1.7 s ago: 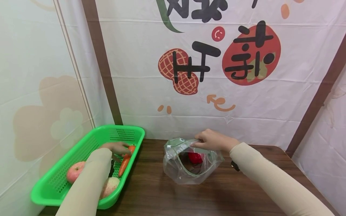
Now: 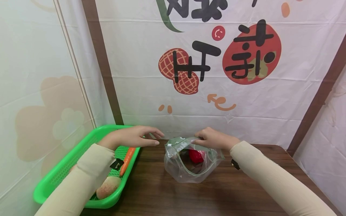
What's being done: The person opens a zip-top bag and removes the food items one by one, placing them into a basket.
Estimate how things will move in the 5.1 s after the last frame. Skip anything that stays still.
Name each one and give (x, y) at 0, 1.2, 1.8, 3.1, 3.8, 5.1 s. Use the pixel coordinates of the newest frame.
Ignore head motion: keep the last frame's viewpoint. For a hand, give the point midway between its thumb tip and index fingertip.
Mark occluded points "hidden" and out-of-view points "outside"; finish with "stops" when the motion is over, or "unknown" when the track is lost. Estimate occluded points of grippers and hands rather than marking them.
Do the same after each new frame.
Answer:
clear zip-top bag: (192, 161) (194, 166) (198, 165) (199, 161) (198, 163) (196, 169)
left hand: (155, 140) (190, 159) (188, 160) (192, 157) (189, 162) (194, 153)

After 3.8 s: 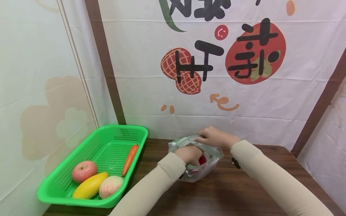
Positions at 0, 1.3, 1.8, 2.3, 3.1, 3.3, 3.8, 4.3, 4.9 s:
red bell pepper: (202, 159) (202, 155) (194, 150) (176, 146) (124, 150) (120, 155) (116, 163) (117, 165) (118, 166)
left hand: (191, 163) (196, 154) (190, 150) (173, 146) (119, 151) (114, 154) (112, 163) (113, 163) (117, 158)

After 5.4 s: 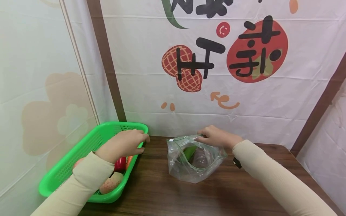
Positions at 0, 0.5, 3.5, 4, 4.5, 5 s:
clear zip-top bag: (195, 160) (195, 160) (197, 157) (198, 157) (202, 158) (202, 158)
green cucumber: (189, 153) (189, 153) hidden hidden hidden (205, 152)
left hand: (137, 147) (158, 143) (185, 158) unknown
right hand: (193, 141) (192, 141) (187, 145) (189, 144) (190, 143) (191, 142)

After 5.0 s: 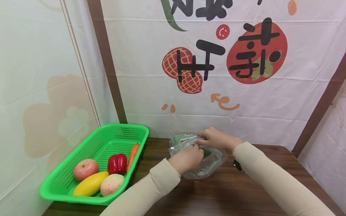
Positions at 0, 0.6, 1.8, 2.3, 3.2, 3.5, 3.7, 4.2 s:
clear zip-top bag: (203, 159) (203, 159) (198, 158) stops
green cucumber: (206, 153) (203, 153) (162, 141) (134, 130) hidden hidden hidden (112, 144)
left hand: (193, 158) (188, 157) (149, 143) (122, 132) unknown

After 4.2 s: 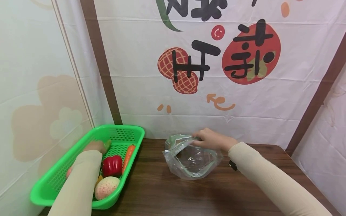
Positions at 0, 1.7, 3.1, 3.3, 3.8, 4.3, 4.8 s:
green cucumber: (107, 146) (100, 151) stops
yellow-brown potato: hidden (180, 147) hidden hidden hidden (190, 158) (193, 159)
left hand: (101, 144) (170, 159) unknown
right hand: (186, 144) (185, 142) (178, 143) (179, 142) (181, 143) (181, 141) (184, 141)

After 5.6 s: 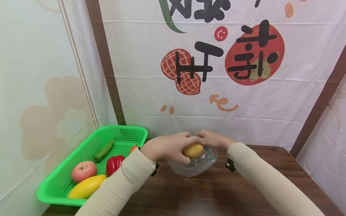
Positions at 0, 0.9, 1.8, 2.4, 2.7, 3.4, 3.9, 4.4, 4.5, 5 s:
clear zip-top bag: (195, 162) (192, 155) (193, 156) (192, 156) (193, 156) (195, 157) (196, 157) (203, 158) (205, 158) (221, 160)
yellow-brown potato: (192, 150) (148, 126) (120, 139) (117, 148) stops
left hand: (188, 152) (145, 128) (115, 140) (112, 149) (113, 148) (125, 141) (140, 140) (157, 144) (160, 145) (171, 148)
right hand: (186, 141) (188, 142) (188, 144) (188, 144) (188, 145) (190, 145) (191, 145) (197, 146) (199, 146) (214, 148)

